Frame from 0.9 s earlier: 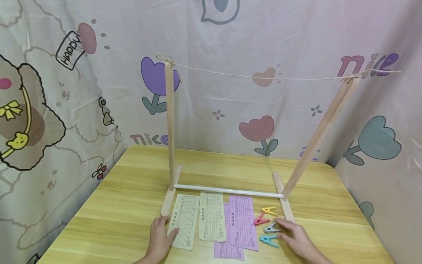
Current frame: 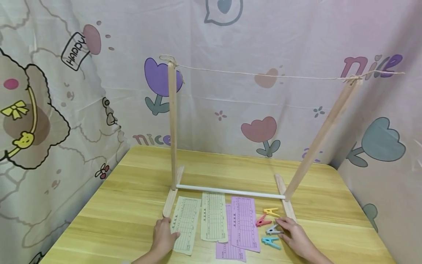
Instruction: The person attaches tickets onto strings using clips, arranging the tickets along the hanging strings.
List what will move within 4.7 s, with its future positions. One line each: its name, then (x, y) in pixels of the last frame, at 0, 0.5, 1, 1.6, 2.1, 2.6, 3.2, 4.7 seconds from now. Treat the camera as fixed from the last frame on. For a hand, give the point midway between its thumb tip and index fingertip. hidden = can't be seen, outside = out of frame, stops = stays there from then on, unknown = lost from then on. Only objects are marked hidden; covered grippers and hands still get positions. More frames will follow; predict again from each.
pale green ticket: (186, 224) (186, 225) (186, 226) (185, 225) (184, 225) (184, 216) (186, 200) (187, 154)
gray clothespin: (274, 230) (273, 230) (274, 226) (274, 224) (273, 213) (271, 203) (265, 186) (249, 134)
left hand: (169, 230) (169, 231) (169, 231) (168, 233) (167, 228) (167, 219) (169, 204) (168, 157)
right hand: (275, 229) (275, 232) (276, 229) (276, 227) (275, 216) (272, 203) (265, 186) (249, 131)

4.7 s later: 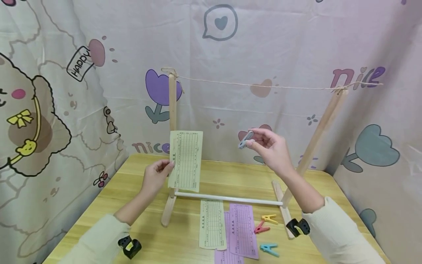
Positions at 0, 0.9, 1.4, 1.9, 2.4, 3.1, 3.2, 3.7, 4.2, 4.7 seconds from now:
pale green ticket: (186, 161) (191, 135) (194, 130) (194, 129) (195, 131) (195, 131) (195, 131) (196, 126) (196, 123) (196, 122)
gray clothespin: (245, 140) (228, 80) (223, 74) (211, 71) (202, 74) (198, 81) (198, 82) (200, 85) (199, 88) (198, 89)
left hand: (168, 164) (174, 138) (176, 134) (177, 133) (177, 135) (178, 135) (178, 135) (179, 129) (180, 126) (179, 125)
right hand: (246, 137) (225, 74) (219, 68) (208, 66) (198, 67) (193, 71) (193, 72) (194, 73) (192, 76) (191, 79)

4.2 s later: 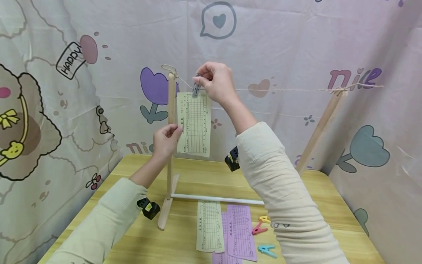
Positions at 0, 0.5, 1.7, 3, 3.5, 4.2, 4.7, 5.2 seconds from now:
pale green ticket: (193, 124) (193, 122) (195, 115) stops
left hand: (176, 127) (176, 125) (171, 139) (179, 174) (181, 187) (187, 208) (191, 215) (194, 224)
right hand: (189, 76) (188, 79) (205, 83) (251, 166) (258, 187) (261, 218) (265, 240) (269, 252)

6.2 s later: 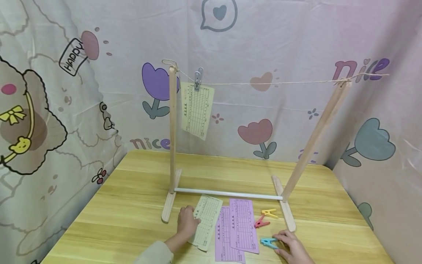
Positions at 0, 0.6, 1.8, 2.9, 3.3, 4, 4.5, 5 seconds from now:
pale green ticket: (206, 222) (205, 223) (203, 219) (207, 212) (208, 202) (214, 180) (218, 166) (223, 152)
blue clothespin: (268, 242) (269, 237) (276, 208) (273, 191) (270, 181) (266, 155) (267, 138) (266, 125)
left hand: (193, 217) (193, 220) (191, 212) (193, 205) (194, 196) (197, 175) (202, 163) (206, 150)
right hand: (270, 248) (272, 242) (277, 207) (274, 192) (272, 180) (266, 155) (269, 137) (267, 121)

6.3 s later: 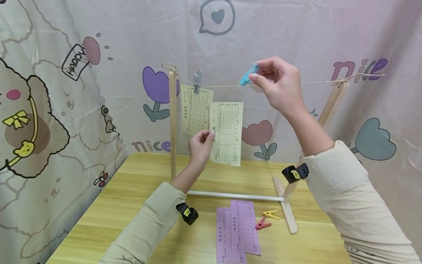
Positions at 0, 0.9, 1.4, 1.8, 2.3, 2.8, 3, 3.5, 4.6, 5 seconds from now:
pale green ticket: (226, 133) (230, 132) (229, 130) (229, 128) (229, 126) (229, 125) (232, 120) stops
blue clothespin: (249, 76) (235, 79) (236, 87) (235, 91) (233, 94) (232, 92) stops
left hand: (210, 132) (214, 131) (212, 129) (212, 126) (212, 125) (209, 125) (208, 126) (204, 130) (199, 150) (199, 158)
right hand: (250, 71) (232, 74) (232, 78) (232, 81) (229, 84) (226, 83) (227, 81) (231, 79) (272, 104) (269, 129)

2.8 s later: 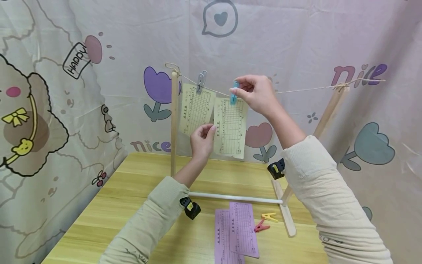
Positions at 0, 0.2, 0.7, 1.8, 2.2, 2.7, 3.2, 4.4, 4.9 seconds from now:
left hand: (210, 126) (209, 127) (205, 131) (199, 151) (199, 159) (198, 175) (199, 189) (213, 218) (221, 228)
right hand: (229, 85) (229, 83) (233, 81) (274, 106) (271, 131) (272, 163) (273, 190) (262, 227) (260, 231)

